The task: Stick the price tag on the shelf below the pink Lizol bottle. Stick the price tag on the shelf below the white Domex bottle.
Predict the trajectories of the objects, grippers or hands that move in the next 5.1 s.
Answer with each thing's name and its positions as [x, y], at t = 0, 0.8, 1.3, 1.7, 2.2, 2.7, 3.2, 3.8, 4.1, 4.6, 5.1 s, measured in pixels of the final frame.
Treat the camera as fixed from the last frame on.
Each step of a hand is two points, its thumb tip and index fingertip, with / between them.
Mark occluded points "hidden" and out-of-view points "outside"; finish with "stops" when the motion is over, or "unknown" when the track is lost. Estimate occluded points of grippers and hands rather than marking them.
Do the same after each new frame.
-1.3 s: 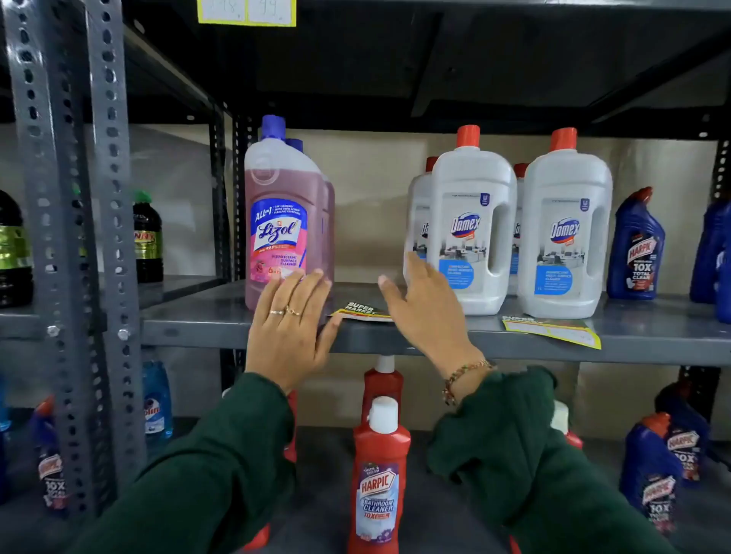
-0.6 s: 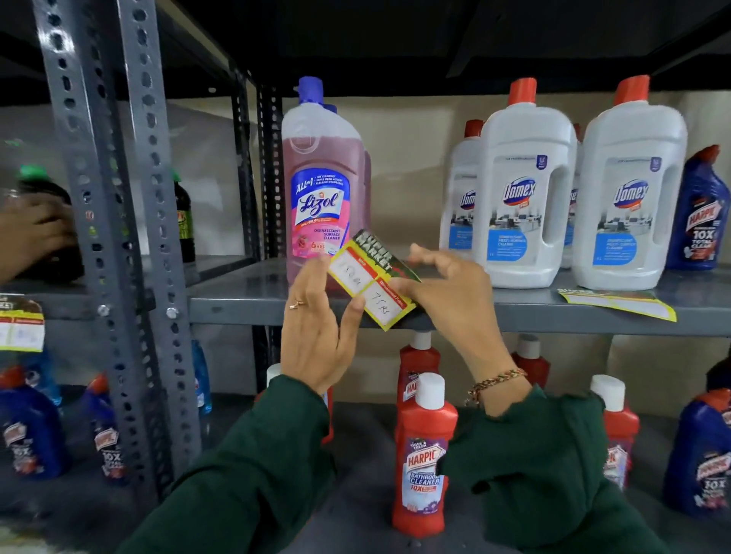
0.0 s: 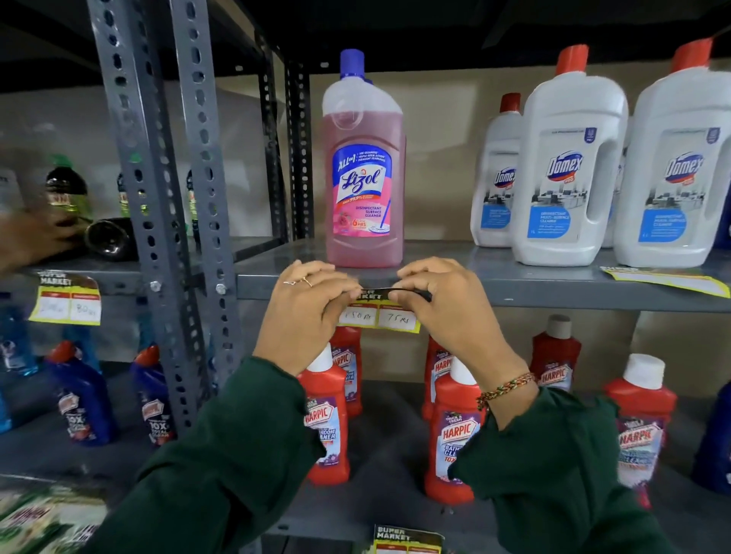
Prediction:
yellow price tag marked 200/160: [666, 281] [666, 281] [666, 281] [666, 281] [666, 281] [623, 274] [670, 321] [632, 336] [629, 318] [621, 311] [620, 311]
left hand: [353, 287]/[355, 288] [349, 286]/[345, 290] [361, 274]/[348, 258] [335, 267]/[340, 266] [335, 241]/[345, 225] [599, 281]/[570, 291] [661, 285]/[653, 290] [628, 302]/[620, 311] [633, 281]/[627, 292] [635, 274]/[623, 278] [655, 276]/[623, 279]
right hand: [397, 290]/[396, 286] [399, 289]/[408, 297] [390, 282]/[416, 264] [402, 275]/[414, 277] [490, 258]/[472, 241] [657, 265]/[686, 258] [710, 292]/[702, 271] [686, 307]/[696, 313] [682, 288]/[697, 299] [676, 280]/[692, 270] [680, 277]/[677, 281]

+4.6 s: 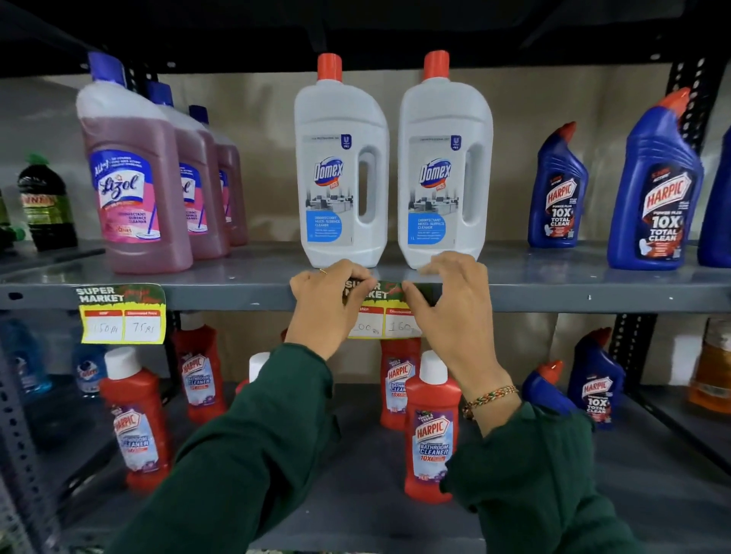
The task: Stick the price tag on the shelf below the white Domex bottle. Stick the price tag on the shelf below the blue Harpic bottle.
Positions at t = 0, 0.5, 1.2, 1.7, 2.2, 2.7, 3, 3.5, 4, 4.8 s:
yellow price tag marked 200/160: [384, 312] [388, 311] [381, 309] [361, 309] stops
yellow price tag marked 120/100: outside outside outside outside outside outside [730, 338] outside [730, 313] outside
left hand: [371, 277]/[367, 280] [380, 278]/[373, 281] [326, 277]/[351, 244] [659, 278]/[648, 267] [728, 282]/[697, 275] outside outside/[720, 316] outside/[729, 297] outside/[720, 265] [728, 268]/[717, 249]
right hand: [403, 282]/[423, 272] [401, 279]/[417, 283] [437, 293]/[434, 264] outside outside outside outside outside outside outside

